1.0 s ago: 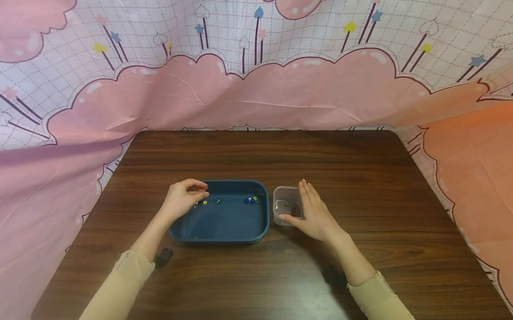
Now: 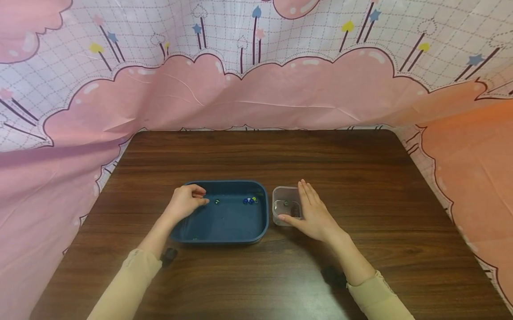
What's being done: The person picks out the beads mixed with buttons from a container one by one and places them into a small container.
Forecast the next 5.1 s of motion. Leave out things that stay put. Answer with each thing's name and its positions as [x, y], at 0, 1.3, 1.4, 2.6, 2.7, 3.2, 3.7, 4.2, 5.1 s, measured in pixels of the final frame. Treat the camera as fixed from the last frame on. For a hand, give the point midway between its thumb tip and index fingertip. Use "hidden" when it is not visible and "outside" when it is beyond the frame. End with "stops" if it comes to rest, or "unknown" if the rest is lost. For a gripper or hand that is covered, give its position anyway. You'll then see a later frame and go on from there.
blue glass bead: hidden [207, 201] [207, 201] hidden hidden [216, 189] [228, 188] [242, 188] [275, 189]
left hand: [212, 196] [213, 198] [213, 199] [214, 195] [215, 194] [222, 191] [234, 189] [247, 188] [280, 191]

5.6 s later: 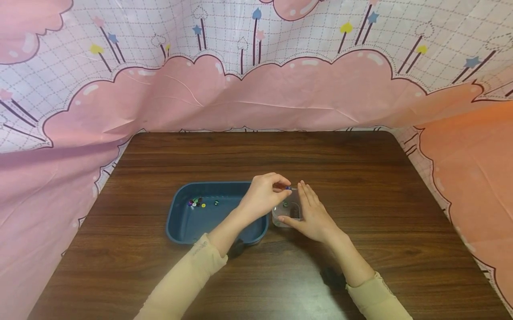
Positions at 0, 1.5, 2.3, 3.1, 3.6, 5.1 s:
blue glass bead: [289, 188] [297, 212] stops
left hand: [294, 189] [285, 188] [278, 190] [268, 190] [258, 190] [216, 193]

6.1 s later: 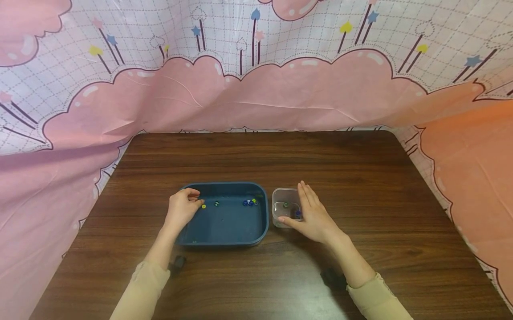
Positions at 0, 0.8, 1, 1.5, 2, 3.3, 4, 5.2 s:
green glass bead: hidden hidden hidden hidden [201, 200] [219, 193] [249, 193] [289, 190]
left hand: [206, 197] [206, 197] [206, 199] [206, 204] [207, 200] [225, 192] [253, 192] [294, 189]

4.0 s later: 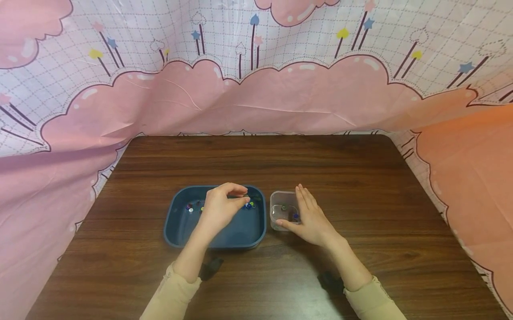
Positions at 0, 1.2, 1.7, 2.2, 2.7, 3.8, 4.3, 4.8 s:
green glass bead: [247, 196] [287, 193] [273, 214] stops
left hand: [251, 194] [292, 191] [287, 190] [280, 190] [272, 190] [251, 191] [241, 195] [228, 196]

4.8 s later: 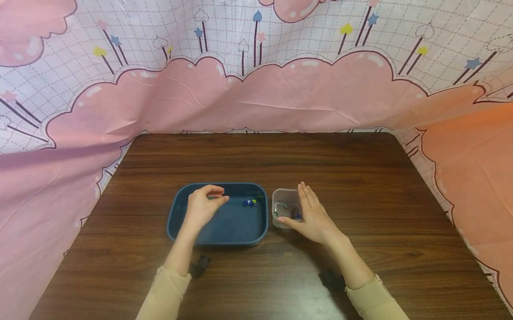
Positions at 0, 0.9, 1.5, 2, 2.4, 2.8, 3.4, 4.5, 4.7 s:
green glass bead: [217, 204] [217, 204] [217, 204] [217, 204] [220, 206] [222, 207] [223, 206] [237, 199] [241, 198]
left hand: [231, 193] [225, 198] [224, 200] [224, 202] [226, 206] [228, 209] [229, 207] [242, 199] [245, 199]

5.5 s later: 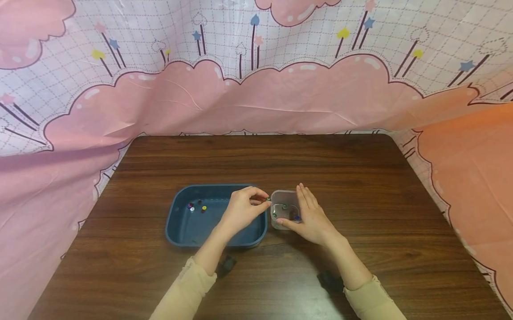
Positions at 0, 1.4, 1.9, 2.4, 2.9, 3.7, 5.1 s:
green glass bead: [269, 199] [285, 207] stops
left hand: [273, 201] [273, 193] [260, 186] [253, 187] [243, 185] [243, 194] [251, 205]

